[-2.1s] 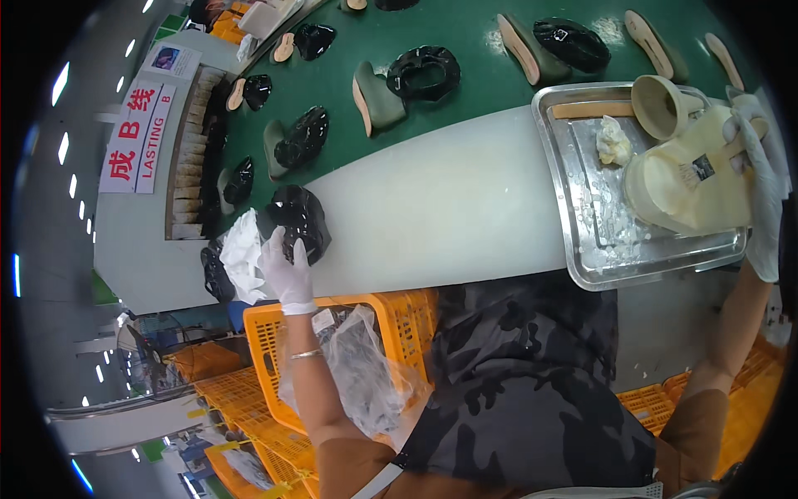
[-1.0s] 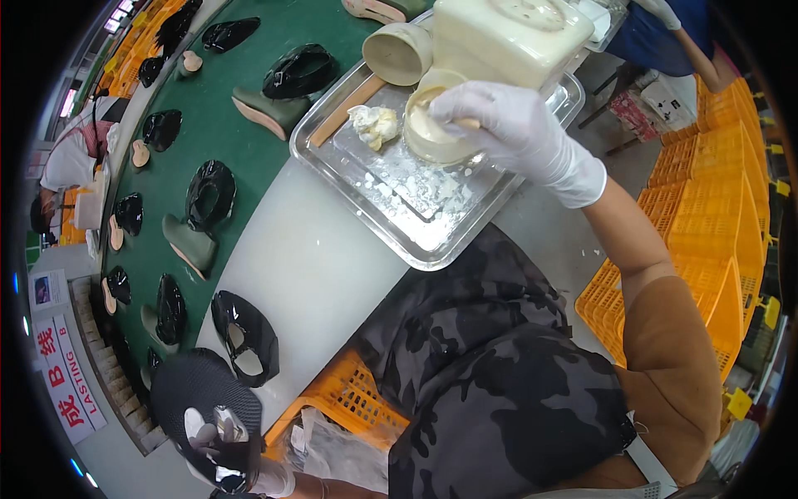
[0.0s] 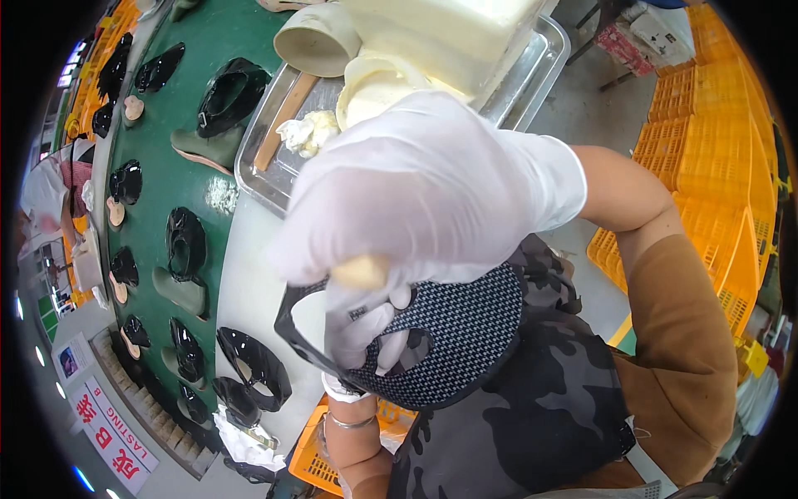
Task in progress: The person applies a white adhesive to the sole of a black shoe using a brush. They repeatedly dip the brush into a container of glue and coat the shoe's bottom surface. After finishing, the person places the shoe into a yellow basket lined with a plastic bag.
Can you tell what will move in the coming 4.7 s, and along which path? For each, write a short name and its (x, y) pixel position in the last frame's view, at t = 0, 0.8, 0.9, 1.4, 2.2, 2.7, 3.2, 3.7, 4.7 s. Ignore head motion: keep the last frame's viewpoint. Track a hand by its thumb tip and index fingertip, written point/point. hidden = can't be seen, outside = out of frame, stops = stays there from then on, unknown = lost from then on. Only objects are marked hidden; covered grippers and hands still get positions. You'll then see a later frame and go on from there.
wooden glue brush: (357, 274) (426, 149) (424, 148) (420, 139) (443, 226) (456, 243) (343, 226) (354, 241) (387, 287)
black patent shoe upper: (405, 327) (373, 309) (357, 311) (334, 320) (313, 321) (286, 298) (190, 308) (228, 349) (296, 388)
left hand: (376, 310)/(393, 291) (356, 327)/(356, 303) (346, 332)/(333, 301) (335, 333)/(311, 321) (309, 332)/(282, 337) (281, 316)/(253, 325) (212, 315)/(198, 286) (249, 347)/(218, 292) (265, 361)/(243, 309)
right hand: (349, 280)/(323, 252) (405, 166)/(387, 133) (419, 149)/(396, 121) (442, 97)/(422, 70) (437, 189)/(426, 164) (432, 239)/(423, 198) (380, 292)/(330, 303) (379, 280)/(336, 289) (356, 307)/(346, 270)

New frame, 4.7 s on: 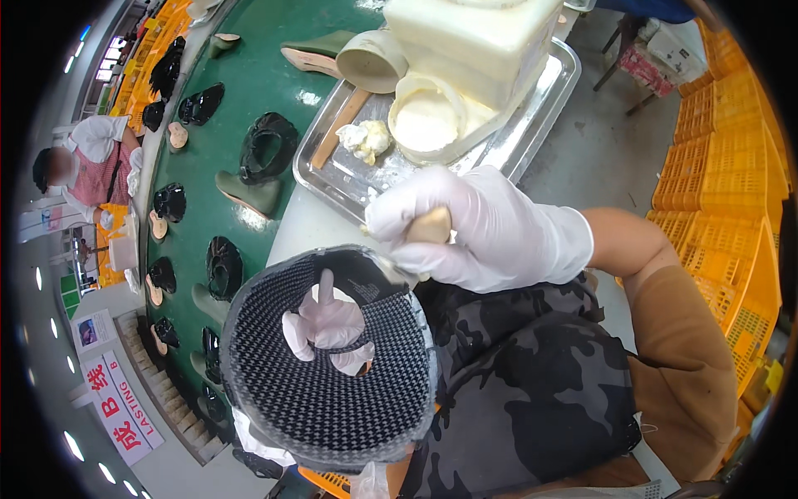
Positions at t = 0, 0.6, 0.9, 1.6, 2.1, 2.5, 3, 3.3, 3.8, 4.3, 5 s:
wooden glue brush: (424, 237) (433, 209) (446, 64) (430, 6) outside (452, 43) (443, 45) (428, 125) (458, 101) (419, 205) (499, 154)
black patent shoe upper: (329, 357) (326, 343) (294, 237) (282, 2) (328, 16) (308, 57) stops
black patent shoe upper: (290, 358) (290, 358) (290, 358) (290, 358) (290, 358) (290, 358) (287, 352) (282, 359) (396, 281) (446, 290) (395, 280)
left hand: (303, 331)/(289, 284) (310, 329)/(303, 280) (292, 277)/(290, 254) (270, 49)/(270, 47) (291, 42)/(291, 37) (233, 298)/(227, 289) (289, 370)/(270, 354) (285, 371)/(263, 352) (376, 296)/(392, 255) (424, 286)/(442, 261) (388, 300)/(371, 264)
right hand: (398, 252)/(394, 221) (425, 212)/(428, 185) (424, 50)/(422, 40) outside outside outside outside (434, 133)/(423, 121) (465, 73)/(444, 72) (411, 222)/(395, 196) (505, 151)/(490, 134)

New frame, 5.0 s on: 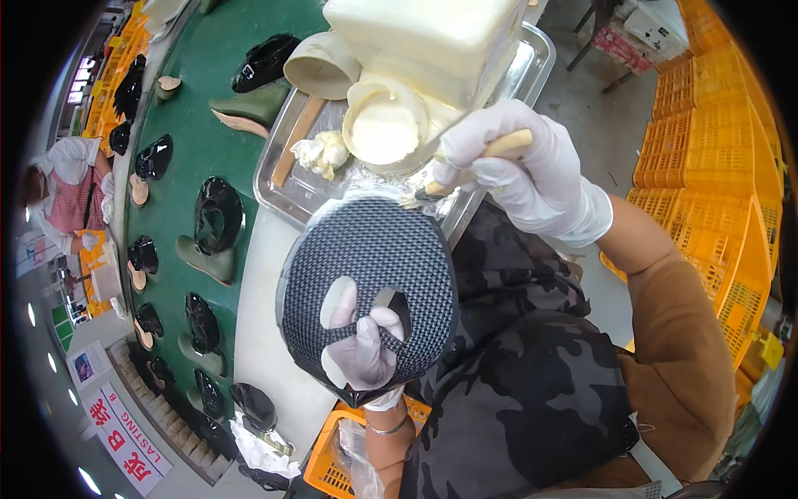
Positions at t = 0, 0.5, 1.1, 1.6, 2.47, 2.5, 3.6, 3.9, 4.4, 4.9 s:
wooden glue brush: (468, 168) (455, 191) (411, 153) (432, 205) (433, 255) (439, 256) (372, 16) (368, 19) (393, 31) (412, 42)
black patent shoe upper: (368, 299) (344, 300) (338, 323) (310, 324) (323, 351) (323, 353) (257, 196) (239, 71) outside outside
left hand: (362, 320)/(343, 282) (374, 330)/(322, 307) (366, 335)/(313, 330) (361, 325)/(328, 313) (344, 326)/(307, 336) (344, 326)/(307, 336) (230, 217)/(214, 199) (206, 85)/(202, 83) outside outside
right hand: (474, 166)/(457, 145) (463, 188)/(443, 169) (408, 124)/(390, 100) (417, 185)/(414, 168) (398, 271)/(394, 220) (404, 272)/(403, 218) (342, 5)/(343, 3) (353, 39)/(356, 21) (396, 74)/(372, 64) (393, 67)/(377, 54)

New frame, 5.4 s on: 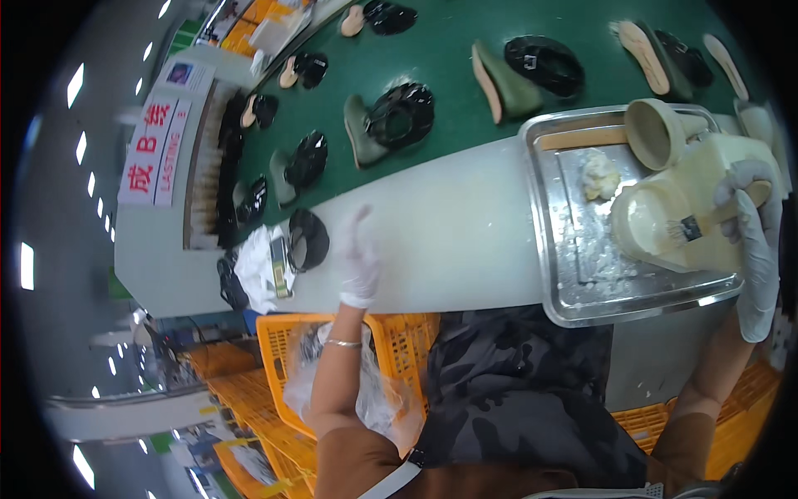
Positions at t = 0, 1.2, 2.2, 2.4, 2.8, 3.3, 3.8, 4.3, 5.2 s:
wooden glue brush: (713, 215) (681, 245) (656, 295) (642, 280) (661, 268) (669, 266) (673, 271) (657, 295) (624, 325)
black patent shoe upper: (307, 240) (467, 283) (550, 320) (541, 326) (528, 306) (516, 291) (521, 280) (505, 278) (491, 295)
left hand: (372, 229)/(364, 207) (461, 290)/(473, 266) (546, 316)/(556, 306) (537, 319)/(550, 309) (512, 315)/(524, 291) (501, 291)/(510, 257) (501, 298)/(499, 255) (502, 294)/(469, 263) (505, 279)/(491, 243)
right hand: (738, 191)/(735, 173) (687, 249)/(687, 233) (643, 298)/(652, 278) (635, 276)/(640, 266) (665, 271)/(659, 253) (675, 267)/(679, 246) (687, 271)/(696, 250) (670, 284)/(677, 269) (604, 323)/(635, 296)

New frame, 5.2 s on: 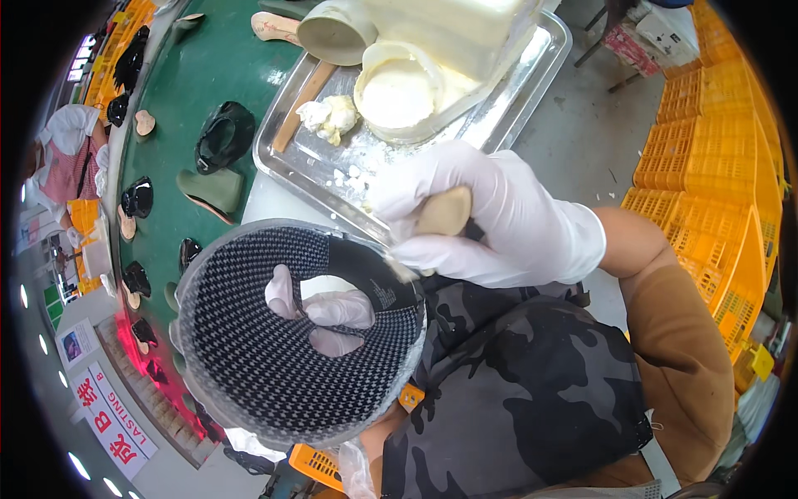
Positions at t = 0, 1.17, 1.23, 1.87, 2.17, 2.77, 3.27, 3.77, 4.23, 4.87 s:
wooden glue brush: (430, 231) (463, 103) (450, 103) stops
black patent shoe upper: (301, 333) (290, 255) (295, 252) (310, 247) (300, 270) outside outside outside stops
left hand: (318, 299)/(275, 289) (309, 282)/(262, 271) (314, 273)/(271, 263) (340, 273)/(306, 259) (352, 277)/(318, 253) (258, 193)/(253, 188) (266, 203)/(258, 199) (264, 197)/(257, 196) (275, 206)/(255, 201) (292, 275)/(269, 273)
right hand: (399, 257)/(391, 201) (486, 109)/(496, 77) (483, 110)/(492, 80) (439, 270)/(418, 272) (396, 281)/(374, 289) outside outside outside outside (509, 483)/(479, 485)

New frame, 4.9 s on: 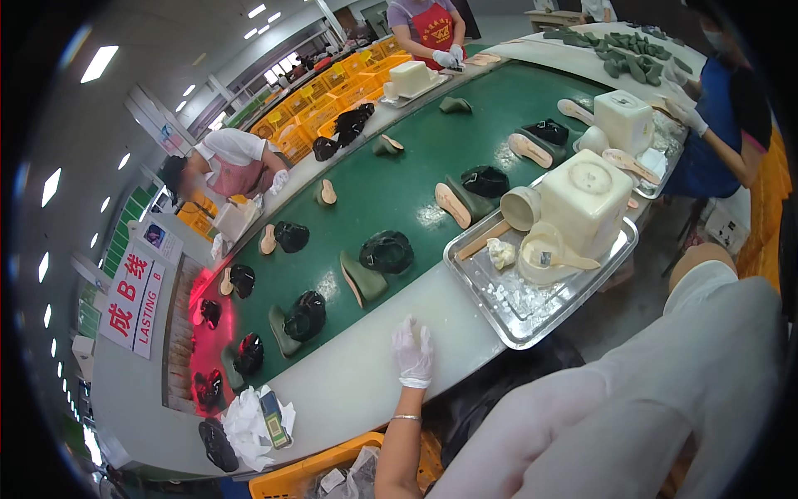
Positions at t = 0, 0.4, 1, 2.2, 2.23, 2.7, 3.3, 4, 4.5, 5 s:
empty clear plastic bag: (362, 477) (362, 477) (362, 477) (362, 477) (362, 477) (362, 477) outside (351, 455) (339, 479) (345, 480)
left hand: (423, 330)/(410, 318) (432, 323)/(418, 310) (429, 324)/(415, 311) (425, 333)/(416, 321) (427, 334)/(417, 321) (387, 415)/(375, 403) (423, 489)/(419, 483) outside (314, 483)/(292, 480) outside
right hand: (568, 410)/(548, 410) (576, 409)/(554, 411) (590, 237)/(573, 224) (697, 191)/(694, 169) (686, 190)/(682, 168) (493, 255)/(468, 241) (413, 482)/(366, 467) (344, 340)/(328, 337) (402, 472)/(390, 473) (390, 466)/(358, 460)

